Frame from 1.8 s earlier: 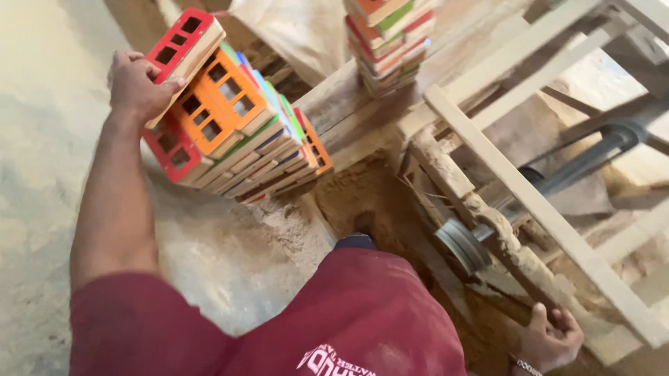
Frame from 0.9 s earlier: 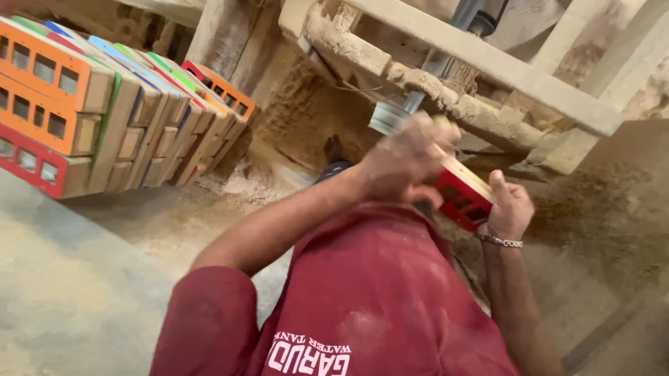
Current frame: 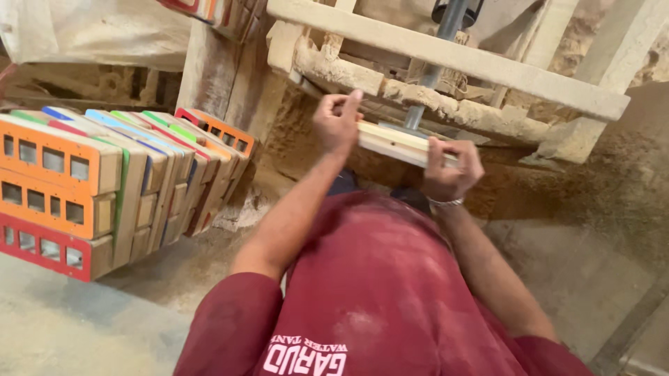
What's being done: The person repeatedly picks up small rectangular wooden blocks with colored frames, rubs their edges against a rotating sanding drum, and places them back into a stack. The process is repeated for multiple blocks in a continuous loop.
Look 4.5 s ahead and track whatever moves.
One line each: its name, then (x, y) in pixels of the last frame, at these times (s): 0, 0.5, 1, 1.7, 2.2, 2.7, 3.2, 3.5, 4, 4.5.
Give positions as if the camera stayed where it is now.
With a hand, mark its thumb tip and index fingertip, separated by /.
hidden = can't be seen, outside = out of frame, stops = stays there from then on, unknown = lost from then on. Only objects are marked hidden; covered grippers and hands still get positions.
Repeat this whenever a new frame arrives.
red-framed wooden block: (399, 145) (334, 129) (371, 135) (344, 130) (425, 113) (465, 168) (394, 148) (362, 139) (377, 136) (354, 139)
left hand: (357, 93)/(351, 101) (269, 88)/(266, 89) (301, 89)/(326, 108) (297, 95)/(321, 110) (393, 158)/(386, 105) (427, 165)/(426, 138) (361, 154)/(363, 129) (334, 147)/(333, 119) (278, 94)/(321, 111) (282, 102)/(319, 120)
right hand: (435, 140)/(455, 139) (386, 114)/(393, 125) (359, 155)/(390, 122) (355, 123)/(363, 109) (396, 144)/(428, 125) (500, 159)/(506, 161) (425, 140)/(429, 140) (389, 128)/(396, 130) (409, 154)/(430, 139) (350, 150)/(375, 130)

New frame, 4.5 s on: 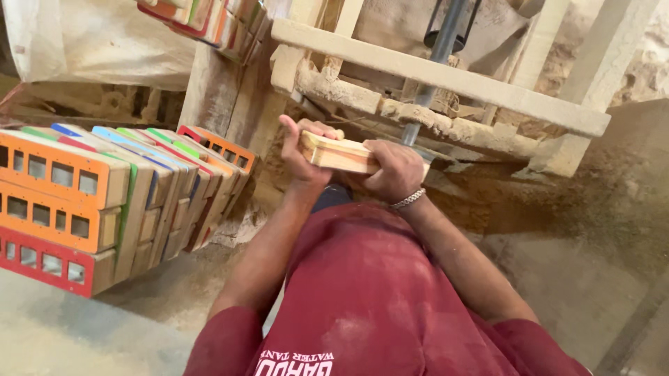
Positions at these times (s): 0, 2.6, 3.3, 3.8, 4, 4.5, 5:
orange-framed wooden block: (54, 171) (54, 171) (86, 195) (248, 178) (356, 174) (454, 235) (484, 193)
left hand: (279, 120)/(314, 137) (296, 156)/(298, 168) (139, 206)/(111, 203) (323, 222)/(311, 223) (419, 241)/(402, 219) (407, 180)/(412, 185) (426, 138)/(424, 140)

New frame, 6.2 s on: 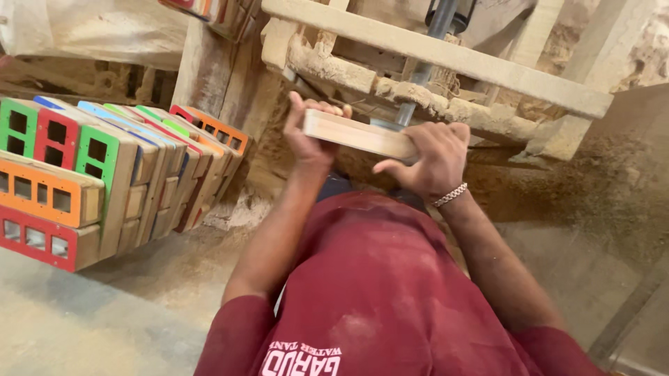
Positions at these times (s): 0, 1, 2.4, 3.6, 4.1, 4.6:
orange-framed wooden block: (364, 136) (354, 124) (389, 141) (364, 135) (348, 142) (506, 148)
left hand: (287, 92)/(313, 111) (305, 98)/(322, 101) (340, 141)/(344, 123) (301, 106)/(333, 123) (276, 119)/(310, 126) (405, 132)/(406, 120)
right hand: (382, 153)/(408, 138) (346, 138)/(360, 115) (421, 133)/(425, 139) (358, 151)/(383, 133) (332, 155)/(344, 132) (441, 164)/(476, 135)

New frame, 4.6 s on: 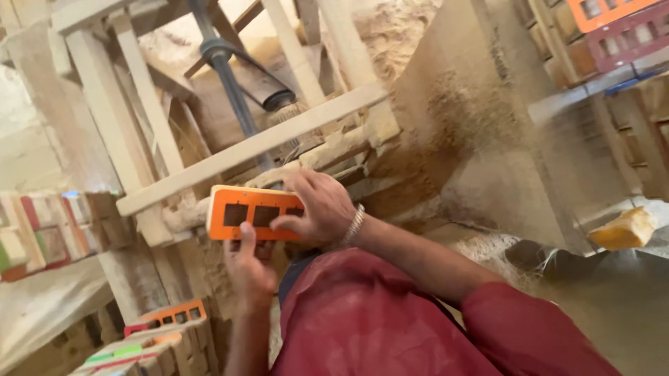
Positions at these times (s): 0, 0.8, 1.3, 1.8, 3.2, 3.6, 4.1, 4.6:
orange-framed wooden block: (267, 214) outside outside hidden hidden hidden hidden hidden
orange-framed wooden block: outside outside outside outside (304, 174) (372, 181) (360, 156) (314, 191)
left hand: (245, 226)/(244, 213) (330, 199)/(334, 200) (317, 210)/(320, 211) (199, 285)/(185, 280) (318, 239)/(276, 231) (272, 197)/(288, 187) (273, 165)/(276, 167) (235, 201)/(235, 205)
right hand: (279, 230)/(284, 190) outside outside (335, 55)/(344, 38) (318, 194)/(308, 174) (373, 180)/(362, 162) (335, 157)/(344, 150) (289, 183)/(296, 180)

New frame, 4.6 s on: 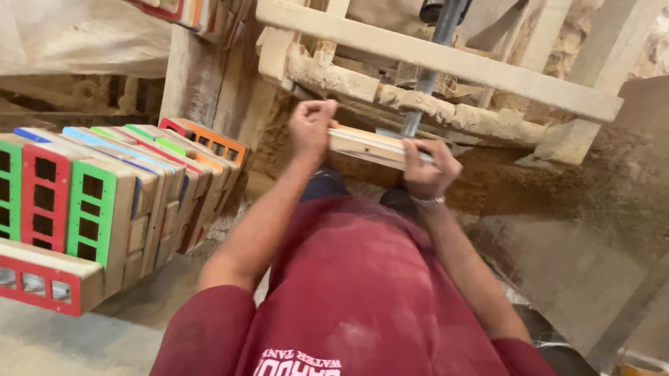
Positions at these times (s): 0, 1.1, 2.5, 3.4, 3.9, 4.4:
orange-framed wooden block: (374, 147) (355, 131) (473, 184) (354, 151) (373, 144) (334, 153)
left hand: (330, 103)/(324, 106) (294, 90)/(322, 110) (420, 173)/(426, 147) (316, 151)/(316, 115) (298, 96)/(335, 116) (280, 117)/(311, 135)
right hand: (410, 137)/(417, 140) (374, 136)/(387, 125) (514, 168)/(516, 165) (405, 129)/(405, 133) (387, 167)/(412, 146) (342, 155)/(357, 134)

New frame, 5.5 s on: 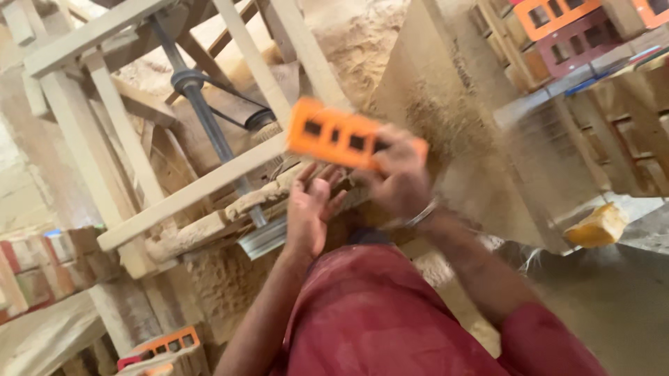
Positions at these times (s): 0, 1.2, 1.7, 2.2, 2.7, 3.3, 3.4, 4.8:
red-framed wooden block: outside outside outside outside (155, 362) (313, 253) (301, 226) (220, 289)
left hand: (318, 183)/(315, 170) (241, 271)/(255, 275) outside outside (254, 337)/(228, 338) (242, 244)/(263, 229) (240, 218)/(256, 211) (140, 349)/(160, 321)
right hand: (364, 168)/(374, 157) (381, 22)/(397, 8) (317, 177)/(323, 155) (251, 250)/(247, 231) (224, 318)/(218, 293) (336, 214)/(330, 200) (321, 200)/(325, 190) (256, 232)/(265, 237)

